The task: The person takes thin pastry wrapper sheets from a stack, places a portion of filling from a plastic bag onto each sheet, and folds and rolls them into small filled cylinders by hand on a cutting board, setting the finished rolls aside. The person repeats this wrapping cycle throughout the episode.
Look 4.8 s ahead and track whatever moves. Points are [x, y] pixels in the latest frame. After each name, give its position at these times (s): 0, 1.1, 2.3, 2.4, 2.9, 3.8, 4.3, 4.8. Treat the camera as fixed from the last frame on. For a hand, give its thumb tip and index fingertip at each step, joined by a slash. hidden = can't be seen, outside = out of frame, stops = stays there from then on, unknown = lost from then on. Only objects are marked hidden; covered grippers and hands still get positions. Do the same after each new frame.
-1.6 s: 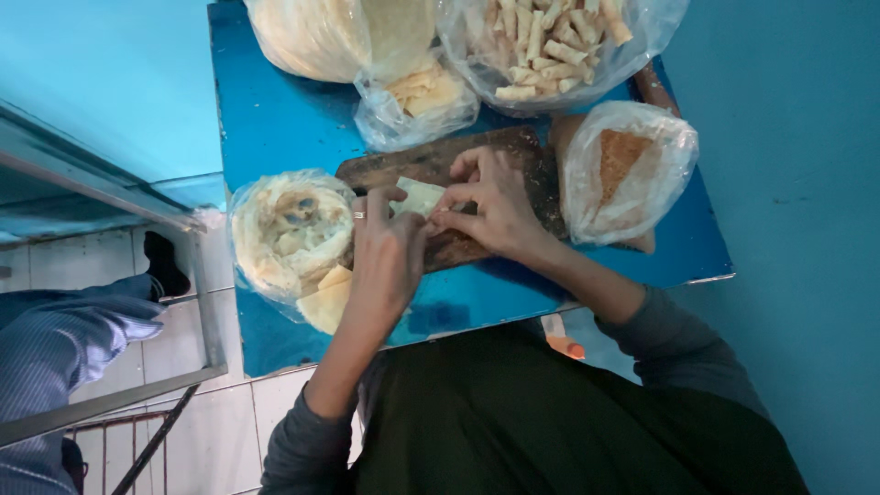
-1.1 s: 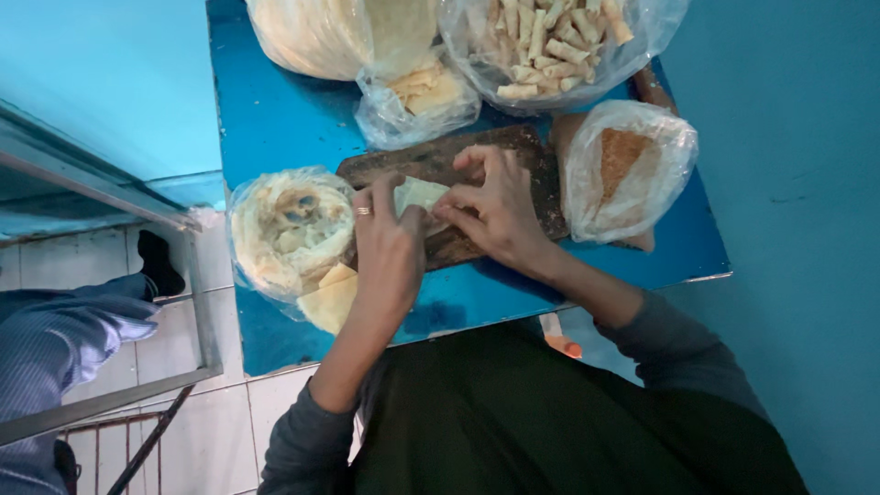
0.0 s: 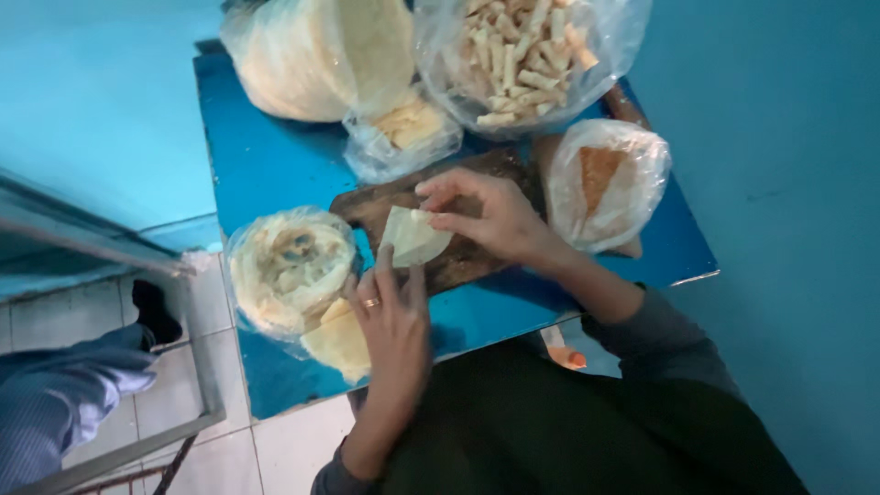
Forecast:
small filled pastry roll: [422, 216] hidden [509, 243] [497, 248] [491, 275] [501, 266] [541, 170] [567, 121]
left hand: [413, 292]/[411, 261] [470, 283]/[471, 255] [517, 276]/[507, 243] [501, 273]/[495, 246] [484, 290]/[486, 269] [499, 281]/[491, 266] [460, 280]/[440, 246] [413, 275]/[412, 258]
right hand: [433, 223]/[423, 193] [598, 118]/[577, 88] [520, 264]/[532, 200] [507, 269]/[517, 204] [518, 258]/[509, 212] [521, 269]/[524, 227] [574, 169]/[582, 130] [492, 231]/[475, 210]

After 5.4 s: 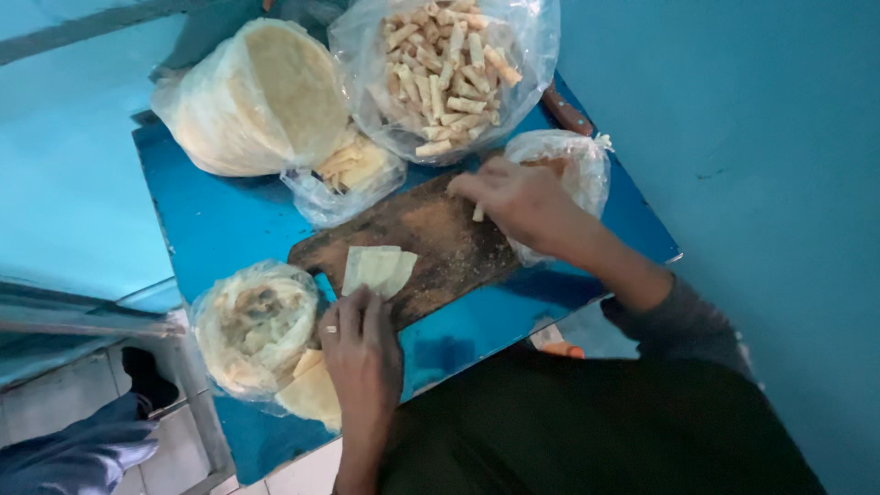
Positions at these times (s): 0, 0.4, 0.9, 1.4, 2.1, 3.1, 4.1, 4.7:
plastic bag of brown filling: [564, 179] [564, 179] [564, 179] [579, 182] [585, 199] [559, 209] [564, 217] [567, 220]
left hand: [386, 310]/[378, 296] [390, 323]/[382, 311] [463, 295]/[447, 275] [545, 183]/[533, 206] [537, 208]/[530, 233] [509, 147]/[523, 169] [510, 167]/[494, 187] [514, 217]/[521, 225]
right hand: [485, 204]/[460, 186] [484, 219]/[458, 206] [585, 112]/[633, 30] [628, 170]/[653, 103] [636, 186]/[678, 124] [625, 167]/[621, 144] [609, 149]/[597, 152] [618, 264]/[621, 254]

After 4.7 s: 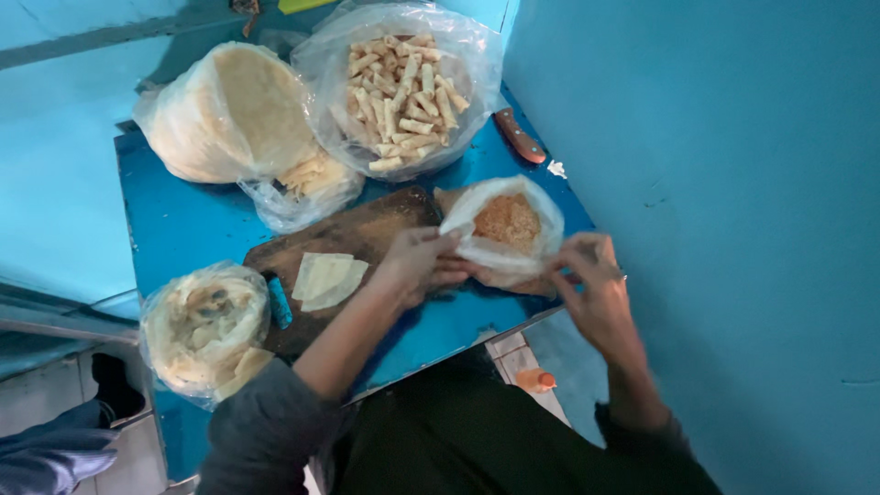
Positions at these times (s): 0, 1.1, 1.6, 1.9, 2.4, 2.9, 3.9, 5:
wooden cutting board: [357, 265] [357, 265] [360, 268] [361, 266] [362, 288] [365, 269] stops
left hand: [455, 230]/[465, 239] [424, 257]/[425, 240] [355, 357]/[347, 329] [338, 356]/[329, 329] [347, 358]/[341, 337] [363, 339]/[361, 316] [291, 320]/[289, 316] [313, 299]/[312, 283]
right hand: [541, 275]/[544, 265] [518, 274]/[526, 253] [370, 248]/[341, 228] [354, 240]/[329, 214] [382, 243]/[347, 216] [514, 231]/[495, 196] [328, 308]/[310, 285] [347, 279]/[341, 245]

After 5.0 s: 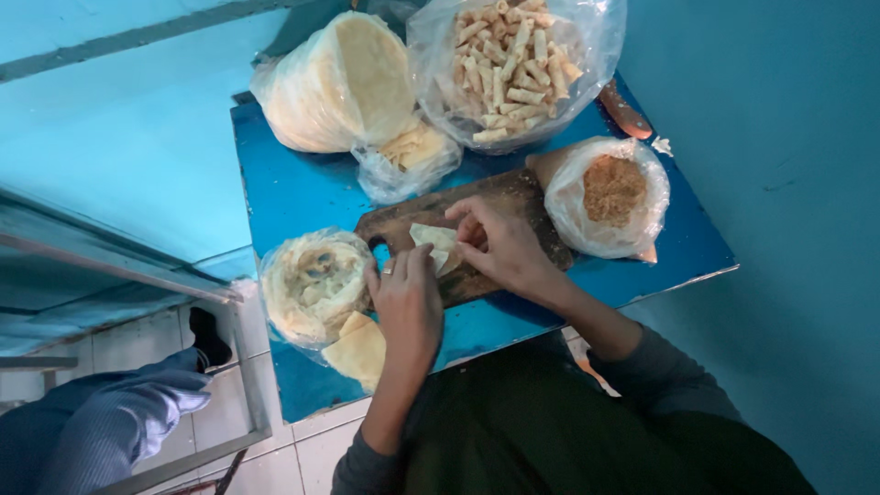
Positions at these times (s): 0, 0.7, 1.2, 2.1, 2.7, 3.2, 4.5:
left hand: [428, 264]/[428, 249] [424, 270]/[417, 264] [419, 277]/[411, 262] [428, 267]/[421, 264] [419, 251]/[414, 236] [419, 260]/[417, 251] [414, 258]/[410, 247]
right hand: [458, 248]/[454, 213] [447, 256]/[439, 222] [439, 262]/[432, 242] [460, 276]/[441, 242] [436, 250]/[431, 228] [434, 244]/[430, 223] [425, 243]/[423, 219]

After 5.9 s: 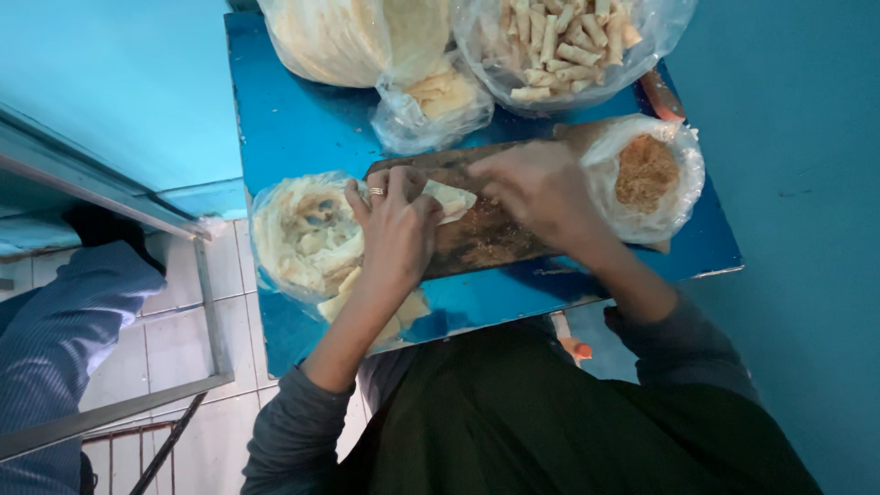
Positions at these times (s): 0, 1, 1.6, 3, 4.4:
thin pastry wrapper: [448, 202] [440, 203] [441, 203] [444, 196] [488, 270]
left hand: [437, 217]/[434, 214] [431, 206]/[428, 190] [430, 233]/[428, 221] [423, 246]/[439, 210] [489, 285]/[482, 262]
right hand: [486, 191]/[478, 174] [449, 205]/[453, 194] [451, 202]/[454, 188] [448, 191]/[444, 179] [529, 249]/[509, 216]

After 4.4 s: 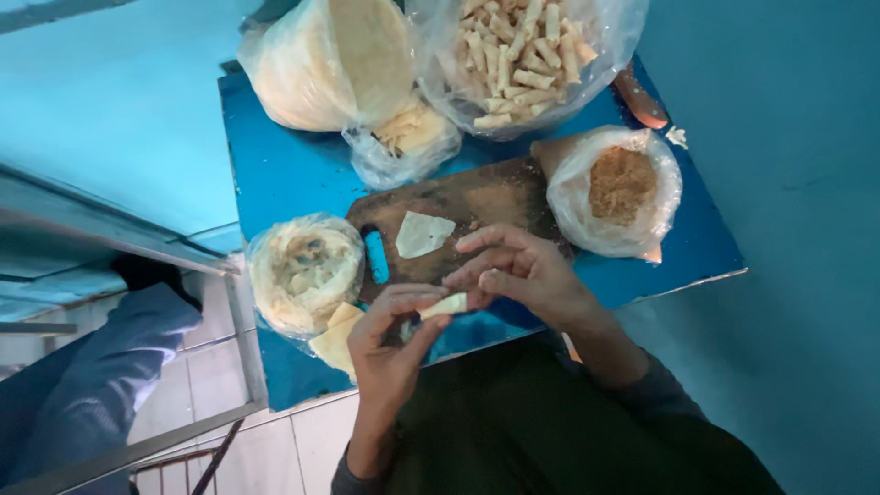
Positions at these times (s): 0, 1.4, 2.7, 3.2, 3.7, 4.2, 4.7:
thin pastry wrapper: [422, 234] [422, 234] [396, 239] [398, 243] [406, 242] [400, 243] [412, 241]
left hand: [446, 319]/[436, 298] [376, 286]/[372, 269] [387, 258]/[379, 253] [386, 255]/[376, 252] [389, 253]/[381, 254] [393, 253]/[385, 252] [404, 250]/[398, 249]
right hand: [482, 281]/[464, 249] [571, 143]/[568, 111] [409, 262]/[396, 241] [422, 236]/[411, 202] [440, 237]/[429, 206] [410, 242]/[401, 213] [436, 231]/[432, 201]

